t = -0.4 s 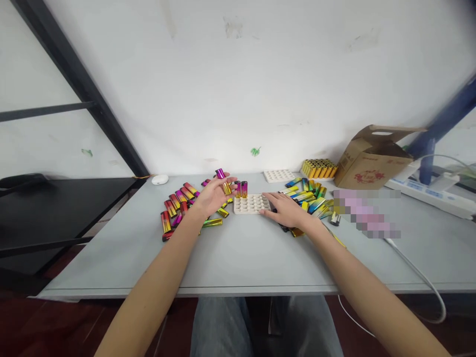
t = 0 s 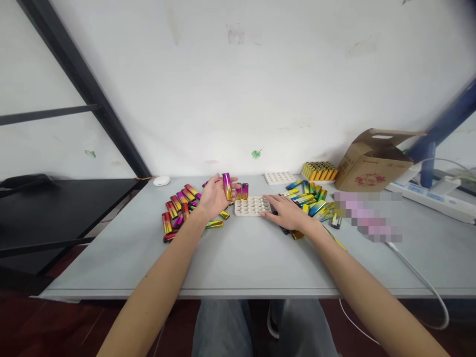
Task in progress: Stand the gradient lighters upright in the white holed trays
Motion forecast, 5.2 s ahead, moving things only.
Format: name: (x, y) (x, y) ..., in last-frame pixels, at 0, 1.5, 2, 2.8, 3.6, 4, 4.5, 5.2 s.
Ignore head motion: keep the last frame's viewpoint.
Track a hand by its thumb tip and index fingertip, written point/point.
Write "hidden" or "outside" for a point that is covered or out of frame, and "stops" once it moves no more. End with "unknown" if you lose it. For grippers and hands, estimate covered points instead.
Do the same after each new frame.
purple-gold gradient lighter: (228, 186) (239, 198) (240, 197) (247, 198) (235, 181) (248, 191) (255, 193) (253, 192)
left hand: (223, 175)/(235, 180) (237, 186)/(241, 195) (240, 188)/(243, 198) (244, 189)/(253, 201) (240, 179)/(242, 173) (254, 195)/(252, 187) (254, 199)/(257, 189) (251, 197)/(252, 180)

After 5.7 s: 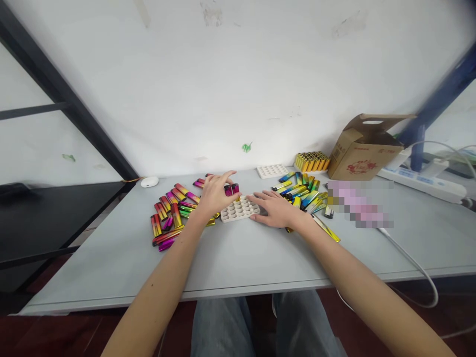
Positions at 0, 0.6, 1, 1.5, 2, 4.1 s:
purple-gold gradient lighter: hidden hidden hidden hidden (201, 187) (200, 176)
left hand: (240, 195)/(238, 174) (202, 179)/(207, 175) (181, 184)/(186, 177) (206, 189)/(208, 189) (206, 187)/(206, 186) (208, 180)/(188, 167)
right hand: (252, 218)/(246, 198) (252, 211)/(252, 195) (255, 207)/(255, 191) (255, 208)/(254, 192) (255, 207)/(254, 192) (301, 244)/(297, 263)

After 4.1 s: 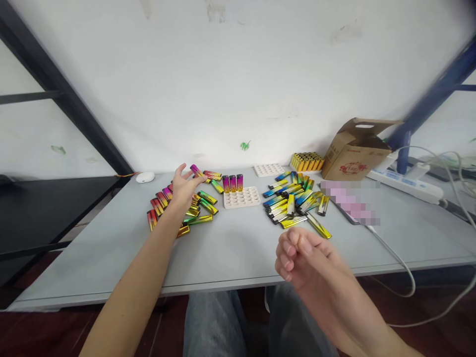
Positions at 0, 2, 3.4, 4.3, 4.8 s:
purple-gold gradient lighter: (198, 173) (204, 177) (226, 192) stops
left hand: (205, 177)/(186, 163) (212, 182)/(211, 173) (226, 183)/(228, 193) (226, 183)/(228, 191) (230, 179)/(231, 188)
right hand: (298, 235)/(294, 253) (336, 141)/(293, 161) (265, 183)/(263, 185) unknown

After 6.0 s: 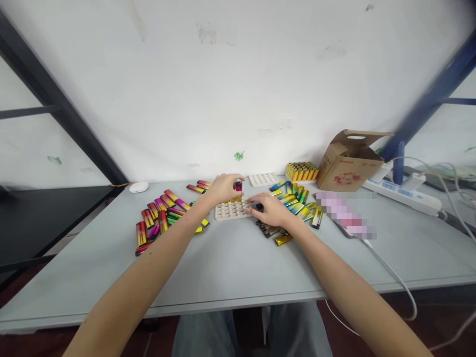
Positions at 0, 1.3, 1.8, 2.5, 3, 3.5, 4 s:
left hand: (243, 194)/(245, 182) (193, 189)/(195, 190) (200, 195)/(202, 198) (182, 208)/(191, 200) (179, 210)/(193, 199) (178, 211)/(192, 199) (187, 206)/(195, 201)
right hand: (248, 210)/(247, 204) (252, 202)/(250, 196) (239, 198)/(239, 197) (242, 216)/(244, 198) (242, 216)/(242, 192) stops

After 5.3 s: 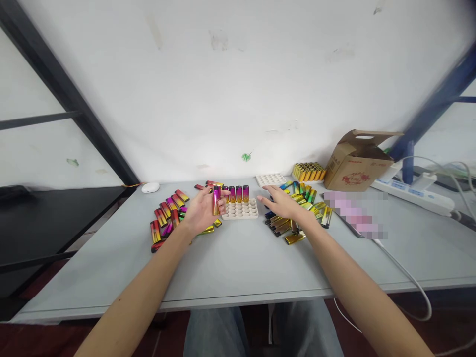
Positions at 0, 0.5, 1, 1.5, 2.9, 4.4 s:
purple-gold gradient lighter: (217, 199) (234, 186) (231, 194) (233, 201) (234, 203) (254, 198)
left hand: (214, 186)/(223, 194) (240, 183)/(244, 187) (235, 185)/(238, 194) (234, 188)/(236, 203) (236, 194)/(238, 205) (261, 215)/(266, 212)

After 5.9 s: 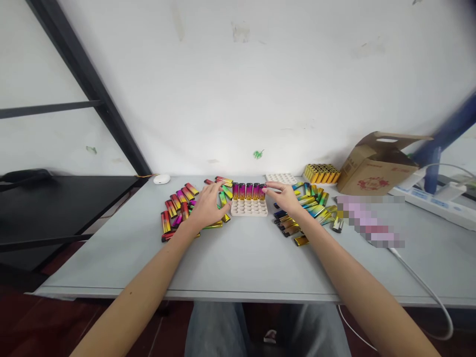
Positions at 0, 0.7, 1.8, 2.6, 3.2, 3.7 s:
left hand: (230, 201)/(227, 183) (221, 200)/(214, 192) (192, 188)/(197, 188) (220, 195)/(217, 192) (215, 195)/(214, 197) (216, 196)/(214, 197)
right hand: (263, 189)/(262, 187) (261, 218)/(266, 196) (266, 208)/(270, 195) (265, 208)/(269, 199) (264, 208)/(269, 198) (266, 207)/(268, 207)

